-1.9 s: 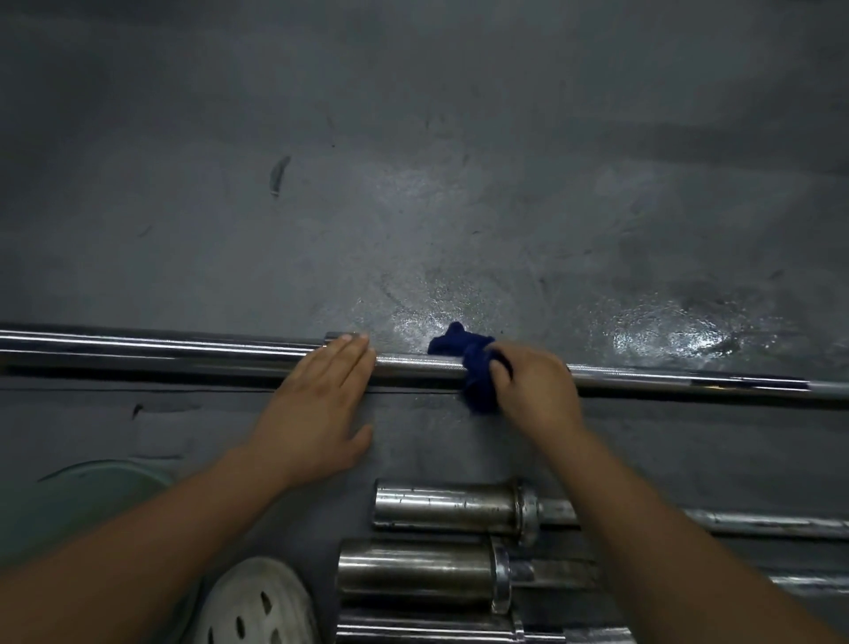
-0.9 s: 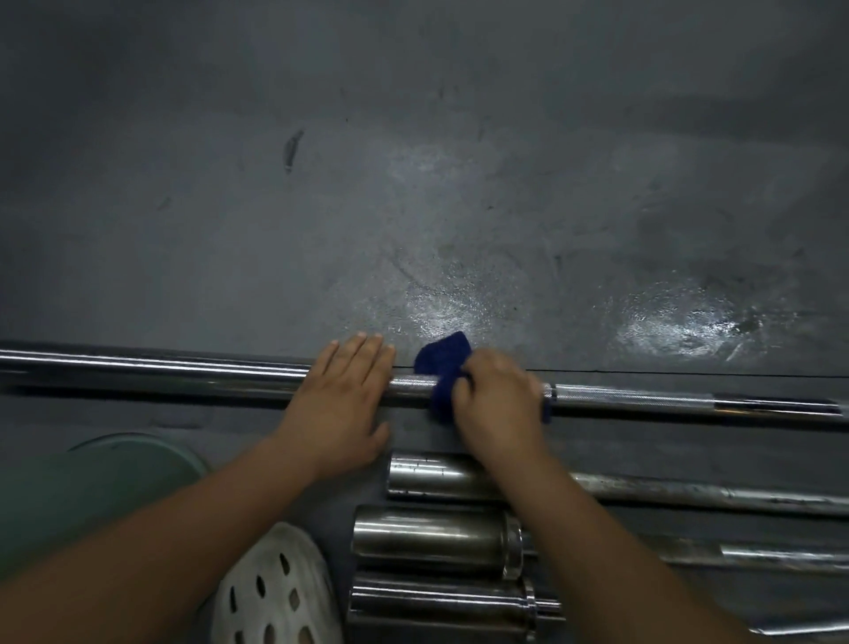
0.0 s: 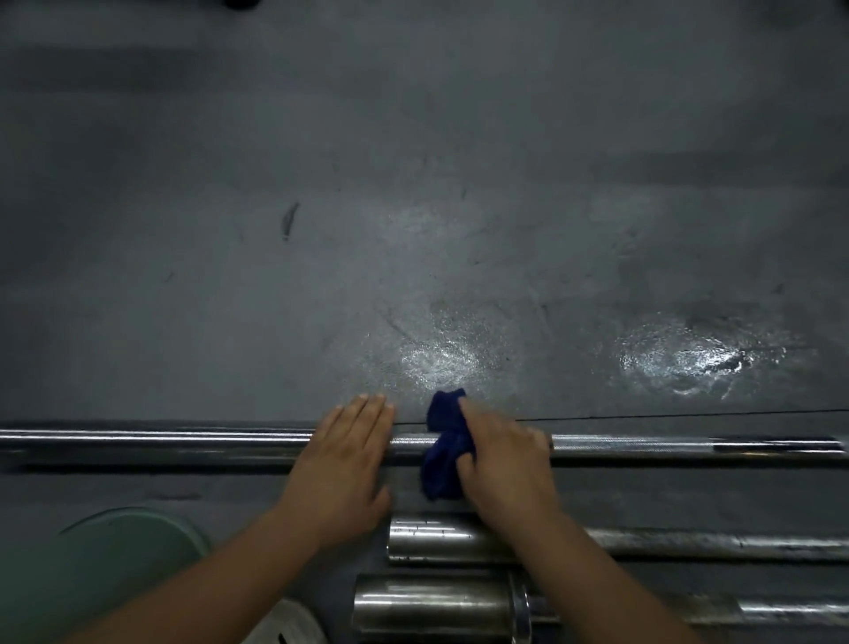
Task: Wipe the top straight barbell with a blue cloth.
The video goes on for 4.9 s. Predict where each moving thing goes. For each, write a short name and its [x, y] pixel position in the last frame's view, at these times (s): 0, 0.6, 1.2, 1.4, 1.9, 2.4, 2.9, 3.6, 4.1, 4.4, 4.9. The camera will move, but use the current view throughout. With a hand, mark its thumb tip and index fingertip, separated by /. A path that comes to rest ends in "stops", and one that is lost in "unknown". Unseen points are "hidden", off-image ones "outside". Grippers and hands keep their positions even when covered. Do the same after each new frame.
blue cloth: [446, 445] [398, 443] [476, 445] [476, 433] [409, 420] [480, 411] [445, 396] [430, 364] [465, 387] [468, 408] [492, 436]
long straight chrome barbell: [410, 447] [510, 445] [428, 439] [430, 419] [515, 407] [411, 394] [393, 391] [395, 393] [415, 404] [409, 428] [417, 442]
left hand: [383, 500]/[379, 416] [388, 491]/[380, 415] [383, 479]/[385, 397] [385, 474]/[387, 392] [370, 469]/[376, 388] [371, 451]/[371, 372] [364, 449]/[366, 369] [371, 448]/[369, 371] [371, 456]/[368, 380] [369, 465]/[363, 395] [365, 477]/[362, 408]
right hand: [468, 449]/[458, 416] [402, 461]/[394, 427] [488, 453]/[494, 408] [491, 419]/[487, 389] [437, 424]/[424, 386] [510, 405]/[490, 378] [492, 410]/[474, 376] [427, 408]/[417, 373] [486, 407]/[469, 391] [502, 434]/[480, 407] [537, 443]/[513, 419]

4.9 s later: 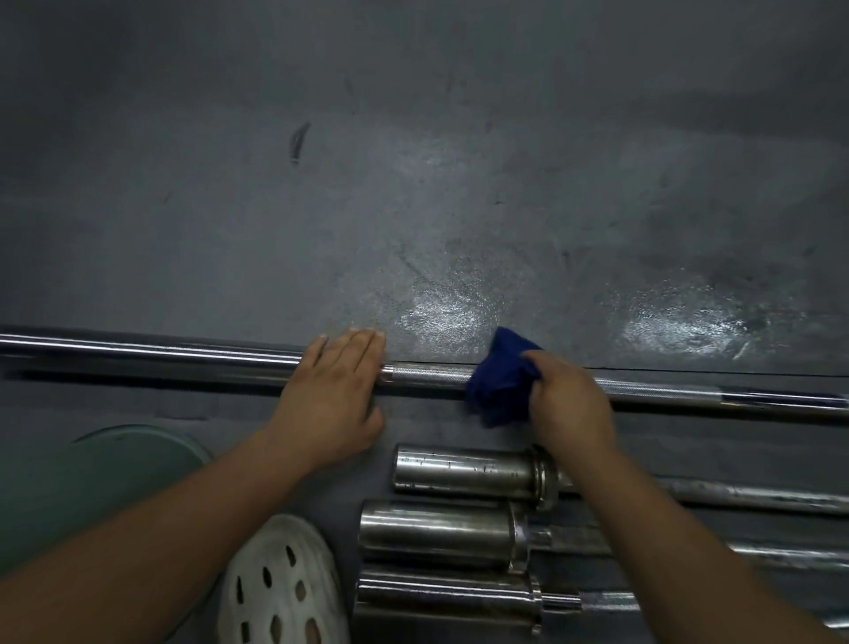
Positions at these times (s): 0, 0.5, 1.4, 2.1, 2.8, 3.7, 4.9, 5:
blue cloth: [503, 378] [521, 384] [387, 368] [397, 407] [396, 377] [467, 386] [428, 387] [486, 395]
long straight chrome barbell: [427, 378] [443, 387] [478, 390] [494, 390] [501, 384] [418, 381] [395, 379] [429, 379]
left hand: [374, 408]/[372, 342] [367, 429]/[366, 361] [347, 417]/[336, 330] [339, 410]/[329, 325] [339, 415]/[340, 329] [347, 433]/[362, 351] [345, 456]/[370, 367] [333, 455]/[366, 369]
right hand: [548, 387]/[525, 363] [564, 398]/[540, 377] [411, 397]/[389, 367] [415, 436]/[410, 432] [414, 402]/[409, 371] [481, 374]/[480, 370] [447, 400]/[423, 363] [515, 414]/[498, 379]

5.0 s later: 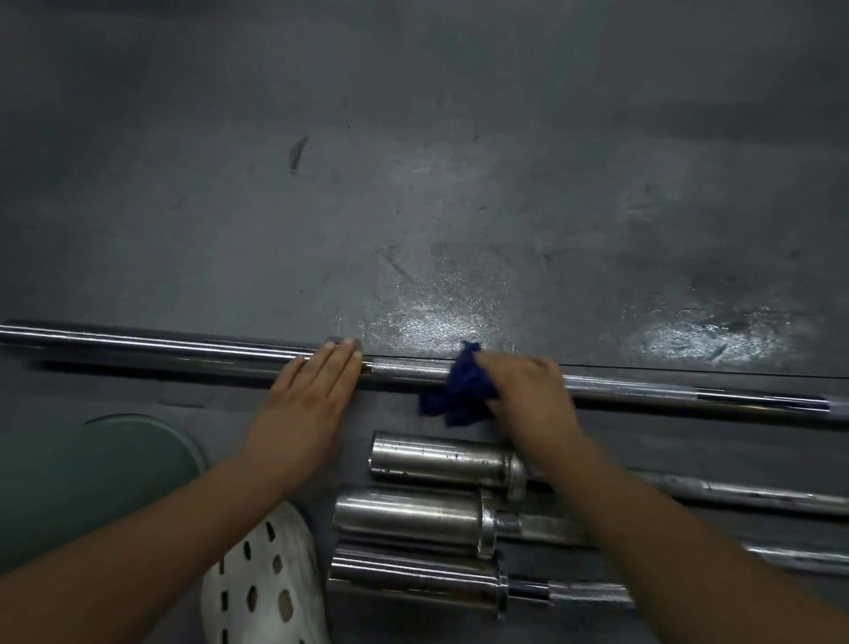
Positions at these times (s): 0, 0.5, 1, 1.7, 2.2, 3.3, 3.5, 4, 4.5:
blue cloth: [463, 388] [438, 386] [486, 386] [488, 372] [496, 349] [503, 343] [514, 372] [650, 443] outside
long straight chrome barbell: [409, 372] [398, 373] [423, 374] [423, 353] [431, 331] [440, 360] [454, 380] [551, 472] [551, 472]
left hand: [315, 441]/[348, 361] [317, 453]/[345, 366] [327, 450]/[341, 372] [341, 407]/[356, 317] [345, 379]/[359, 300] [362, 409]/[366, 357] [371, 422]/[370, 374] [412, 524]/[397, 404] [589, 557]/[550, 386]
right hand: [490, 407]/[475, 373] [455, 399]/[450, 364] [516, 399]/[502, 381] [512, 365]/[491, 337] [521, 356]/[512, 319] [508, 375]/[494, 351] [538, 371]/[517, 365] [706, 395]/[676, 411] outside

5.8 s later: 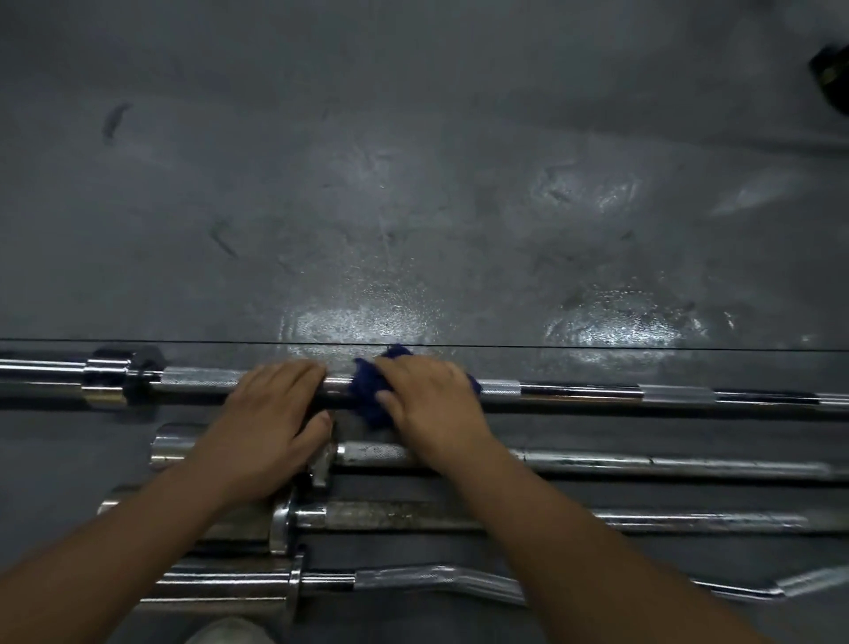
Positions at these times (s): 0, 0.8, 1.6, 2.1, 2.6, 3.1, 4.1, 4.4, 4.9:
blue cloth: [377, 384] [431, 372] [466, 362] [439, 323] [461, 339] [486, 373] [694, 440] [578, 405] [586, 358]
long straight chrome barbell: [497, 392] [543, 394] [422, 385] [396, 360] [403, 357] [434, 360] [543, 393] [543, 393] [536, 363]
left hand: [324, 415]/[317, 377] [375, 405]/[365, 369] [365, 399]/[358, 342] [358, 395]/[347, 331] [355, 388]/[347, 322] [357, 392]/[345, 330] [528, 586]/[453, 379] [485, 463]/[453, 349] [478, 417]/[459, 343]
right hand: [381, 391]/[379, 364] [431, 393]/[427, 372] [463, 349]/[468, 321] [440, 335]/[435, 331] [464, 379]/[458, 362] [510, 391]/[505, 387] [735, 451]/[705, 401] [611, 406]/[591, 377] [595, 376]/[588, 349]

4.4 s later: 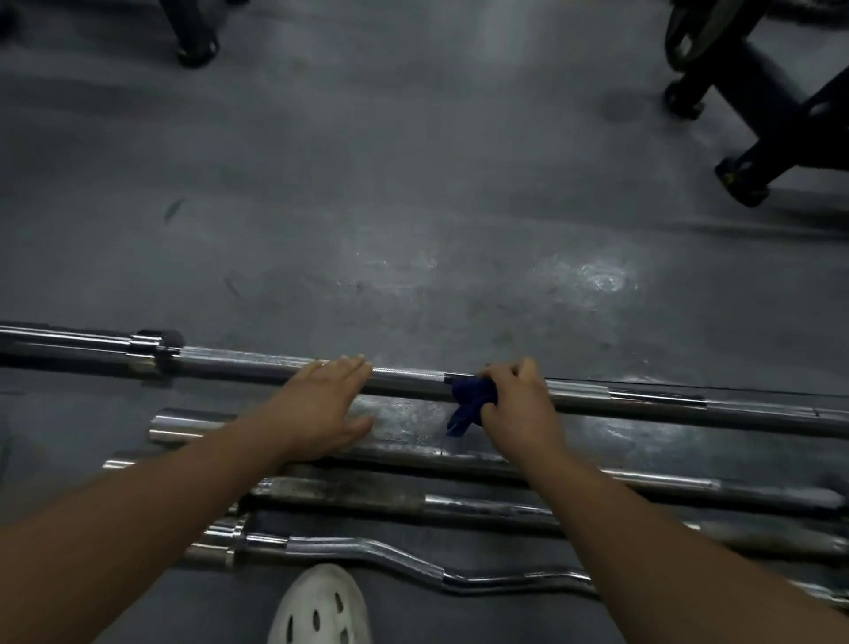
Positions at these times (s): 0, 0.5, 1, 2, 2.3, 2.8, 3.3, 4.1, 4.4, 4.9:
blue cloth: [471, 401] [501, 380] [509, 367] [486, 366] [421, 368] [447, 399] [413, 388] [512, 380] [548, 390] [620, 399]
long straight chrome barbell: [424, 384] [454, 382] [455, 370] [433, 379] [474, 406] [414, 412] [497, 414] [465, 403] [478, 396] [529, 387]
left hand: [371, 415]/[373, 352] [405, 419]/[397, 363] [408, 395]/[400, 342] [399, 402]/[400, 361] [384, 407]/[382, 380] [387, 421]/[387, 383] [395, 412]/[391, 369] [468, 436]/[461, 381] [460, 430]/[448, 375] [535, 413]/[532, 313]
right hand: [494, 401]/[481, 380] [506, 393]/[503, 373] [518, 382]/[518, 355] [492, 378]/[488, 366] [399, 391]/[391, 377] [465, 412]/[460, 386] [415, 398]/[417, 377] [508, 390]/[505, 375] [567, 392]/[552, 381] [652, 395]/[621, 380]

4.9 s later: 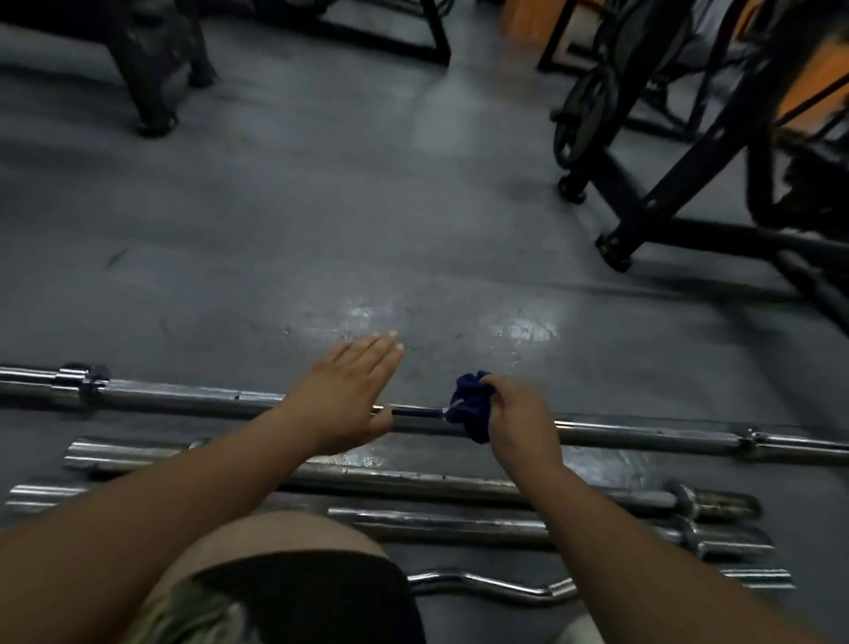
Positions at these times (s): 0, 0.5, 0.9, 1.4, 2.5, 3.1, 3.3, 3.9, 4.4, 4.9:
blue cloth: [471, 405] [516, 418] [547, 422] [522, 423] [559, 423] [563, 423] [523, 424] [607, 450] [697, 447] [635, 444]
long straight chrome barbell: [435, 420] [435, 420] [435, 420] [435, 420] [489, 436] [505, 442] [563, 443] stops
left hand: [392, 408]/[400, 339] [422, 418]/[423, 357] [462, 455]/[442, 378] [452, 449]/[439, 397] [475, 454]/[469, 417] [496, 469]/[483, 432] [494, 470]/[482, 435] [530, 457]/[510, 410] [593, 463]/[557, 400] [593, 432]/[576, 389]
right hand: [492, 400]/[472, 391] [544, 416]/[525, 401] [575, 415]/[550, 403] [545, 415]/[525, 407] [566, 418]/[568, 427] [551, 430]/[551, 422] [513, 441]/[506, 418] [622, 446]/[605, 437] [714, 441]/[697, 432] [655, 438]/[633, 426]

